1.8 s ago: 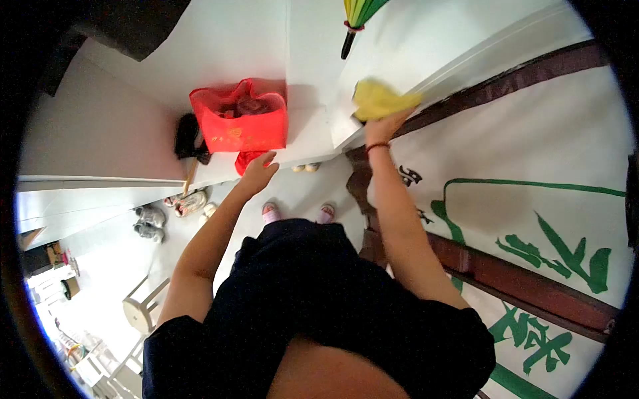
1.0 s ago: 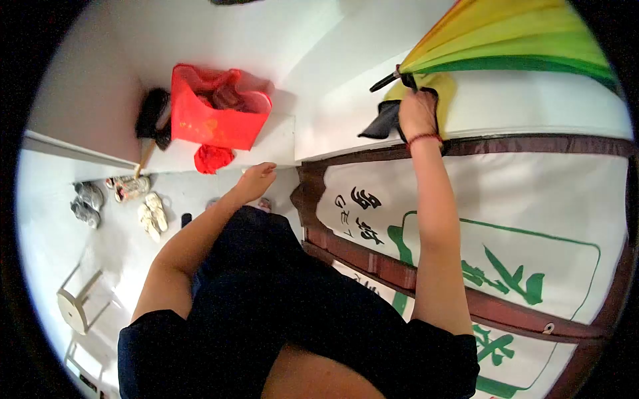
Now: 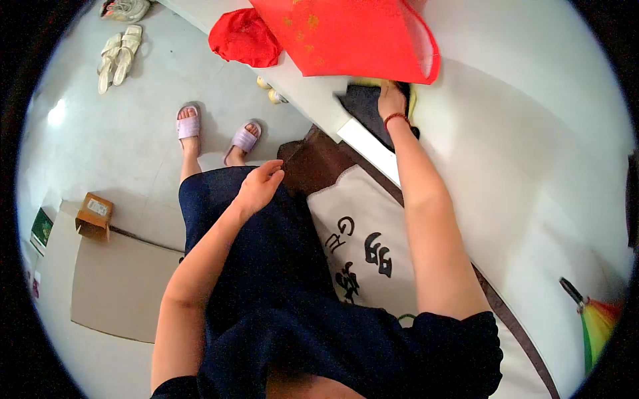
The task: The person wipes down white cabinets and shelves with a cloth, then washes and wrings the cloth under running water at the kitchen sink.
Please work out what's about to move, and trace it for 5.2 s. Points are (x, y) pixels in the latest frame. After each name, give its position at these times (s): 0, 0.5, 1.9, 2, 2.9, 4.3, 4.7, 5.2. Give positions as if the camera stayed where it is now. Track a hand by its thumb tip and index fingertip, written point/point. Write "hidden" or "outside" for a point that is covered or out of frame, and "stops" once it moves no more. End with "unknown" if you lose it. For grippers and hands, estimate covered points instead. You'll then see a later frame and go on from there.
yellow and grey cleaning cloth: (373, 106) (346, 102) (346, 109) (341, 109) (324, 117) (385, 156) (360, 139) (355, 132)
left hand: (281, 173)/(279, 162) (290, 155)/(291, 149) (273, 154)/(275, 148) (268, 156)/(270, 150) (271, 148)/(273, 142) (381, 160)/(386, 148) (360, 145)/(368, 138) (360, 146)/(367, 136)
right hand: (385, 81)/(383, 83) (342, 89)/(359, 89) (356, 96)/(365, 91) (346, 110)/(355, 103) (336, 106)/(332, 99) (394, 206)/(401, 189) (390, 223)/(389, 212) (391, 233)/(388, 224)

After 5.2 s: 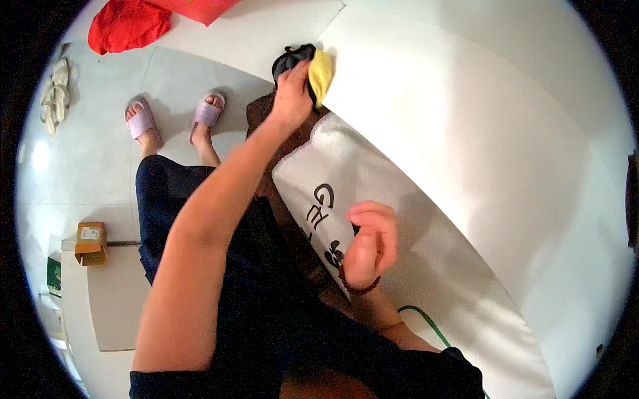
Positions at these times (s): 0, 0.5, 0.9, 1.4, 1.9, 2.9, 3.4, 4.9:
yellow and grey cleaning cloth: (305, 73) (326, 7) (235, 126) (305, 13) (279, 6) (205, 118) (221, 99) (216, 110)
left hand: (316, 89)/(323, 73) (327, 23)/(340, 4) (230, 119)/(247, 111) (308, 28)/(326, 15) (304, 4)/outside (216, 123)/(231, 107) (222, 118)/(229, 111) (223, 106)/(213, 99)
right hand: (361, 233)/(355, 216) (339, 206)/(333, 196) (326, 208)/(321, 200) (319, 199)/(312, 195) (314, 189)/(309, 186) (300, 200)/(287, 199) (295, 198)/(285, 197) (225, 146)/(231, 116)

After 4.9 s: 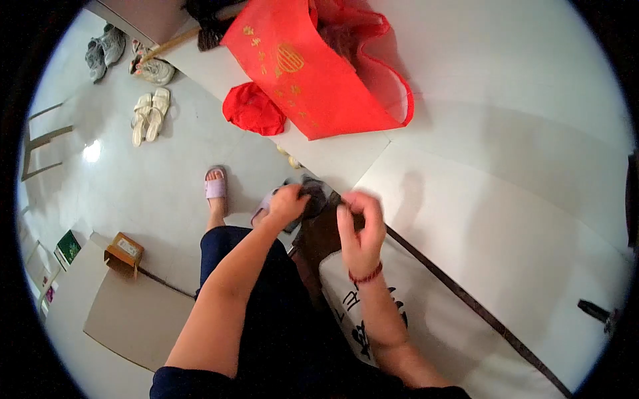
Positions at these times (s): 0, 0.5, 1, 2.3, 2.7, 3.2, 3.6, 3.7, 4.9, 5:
yellow and grey cleaning cloth: (303, 199) (251, 158) (279, 139) (307, 191) (246, 214) (258, 201) (300, 161) (290, 169) (263, 81) (264, 69)
red tote bag with gold print: (315, 72) (293, 40) (306, 48) (357, 127) (361, 113) (361, 113) (360, 118) (363, 119) (362, 125) (362, 125)
small crumpled red bag: (253, 109) (253, 109) (253, 109) (253, 109) (263, 101) (411, 135) (457, 202) (427, 186) hidden hidden
left hand: (309, 198)/(301, 191) (254, 129)/(239, 115) (281, 98)/(277, 92) (322, 158)/(317, 158) (247, 187)/(249, 188) (261, 192)/(273, 156) (360, 206)/(382, 186) (350, 211)/(371, 192) (186, 39)/(178, 30) (193, 21)/(184, 2)
right hand: (341, 210)/(347, 198) (328, 102)/(360, 62) (358, 80)/(367, 78) (411, 207)/(432, 195) (249, 129)/(245, 90) (443, 155)/(452, 126) (497, 225)/(500, 191) (466, 211)/(465, 181) (262, 83)/(273, 75) (262, 70)/(275, 63)

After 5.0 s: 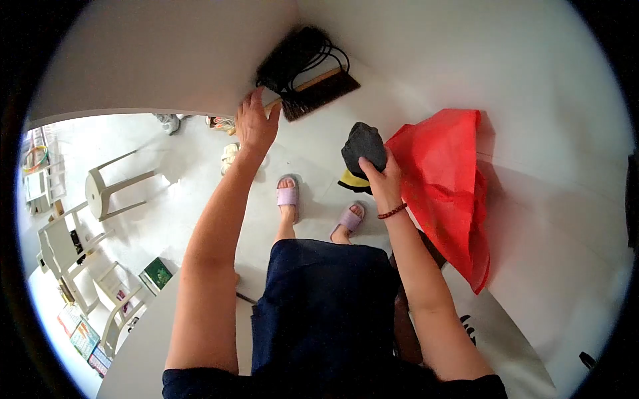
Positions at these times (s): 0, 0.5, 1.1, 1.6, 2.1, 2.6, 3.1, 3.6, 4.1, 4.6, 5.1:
yellow and grey cleaning cloth: (362, 156) (374, 128) (366, 117) (351, 115) (352, 125) (372, 88) (345, 107) (381, 83) (315, 65) (277, 96) (274, 107)
black power adapter with cable: (292, 58) (311, 58) (299, 76) (304, 87) (323, 95) (322, 98) (310, 102) (275, 123) (250, 162) (243, 184) (223, 219)
wooden-handled brush: (312, 94) (312, 94) (312, 94) (312, 94) (312, 94) (312, 94) (319, 142) (300, 122) (281, 158) (277, 164) (259, 206)
left hand: (279, 105)/(261, 85) (309, 91)/(296, 57) (291, 99)/(280, 80) (289, 94)/(294, 102) (321, 107)/(311, 102) (320, 109)/(322, 112) (309, 112)/(318, 114) (269, 138)/(283, 136) (240, 177)/(260, 174) (233, 199)/(252, 191) (215, 236)/(235, 222)
right hand: (362, 158)/(370, 147) (370, 132)/(386, 124) (344, 129)/(360, 111) (354, 111)/(359, 105) (359, 117)/(360, 110) (364, 93)/(370, 87) (350, 107)/(341, 106) (354, 83)/(374, 85) (311, 57)/(314, 43) (274, 113)/(266, 109) (274, 127)/(265, 122)

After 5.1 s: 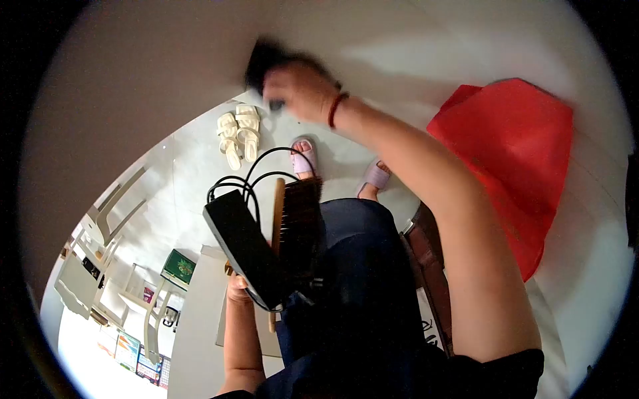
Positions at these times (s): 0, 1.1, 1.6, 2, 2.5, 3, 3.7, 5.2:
yellow and grey cleaning cloth: (280, 70) (331, 91) (410, 17) (443, 14) (431, 44) (397, 112) (440, 184) (326, 122)
black power adapter with cable: (246, 247) (250, 248) (259, 242) (259, 243) (272, 184) (316, 43) (329, 39) hidden
wooden-handled brush: (293, 227) (299, 239) (319, 234) (327, 240) (359, 179) (341, 133) (320, 97) (267, 121)
left hand: (245, 282)/(261, 243) (245, 287)/(269, 247) (260, 282)/(281, 239) (260, 285)/(282, 243) (259, 247)/(286, 198) (316, 64)/(329, 56) (327, 16)/(325, 14) (249, 127)/(248, 119)
right hand: (285, 99)/(269, 96) (339, 110)/(321, 102) (420, 32)/(417, 16) (461, 11)/(467, 10) (427, 54)/(436, 36) (394, 130)/(401, 111) (429, 197)/(440, 184) (311, 146)/(296, 126)

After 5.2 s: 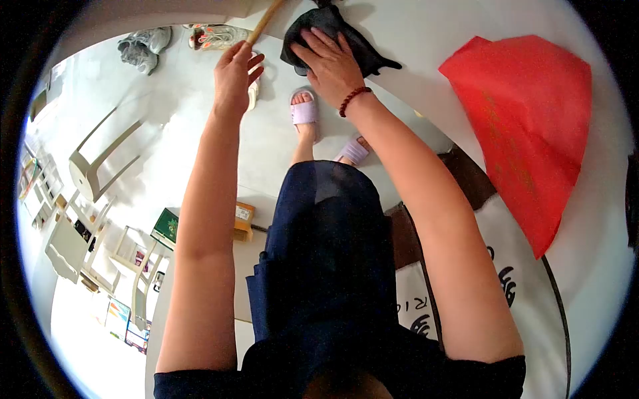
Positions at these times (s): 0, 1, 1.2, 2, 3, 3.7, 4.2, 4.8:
yellow and grey cleaning cloth: (329, 45) (334, 98) (302, 130) (211, 57) (242, 56) (393, 76) (447, 155) (463, 172)
wooden-handled brush: (266, 18) (248, 23) (226, 28) stops
left hand: (247, 44)/(248, 42) (241, 36)/(240, 37) (230, 84)/(236, 79) (271, 226)/(276, 218) (262, 226)/(268, 218) (292, 232)/(297, 225) (301, 232)/(304, 226) (301, 230)/(304, 223)
right hand: (311, 69)/(297, 47) (346, 93)/(344, 77) (313, 109)/(311, 92) (210, 54)/(198, 44) (223, 51)/(231, 44) (381, 97)/(375, 76) (443, 170)/(449, 152) (461, 185)/(460, 170)

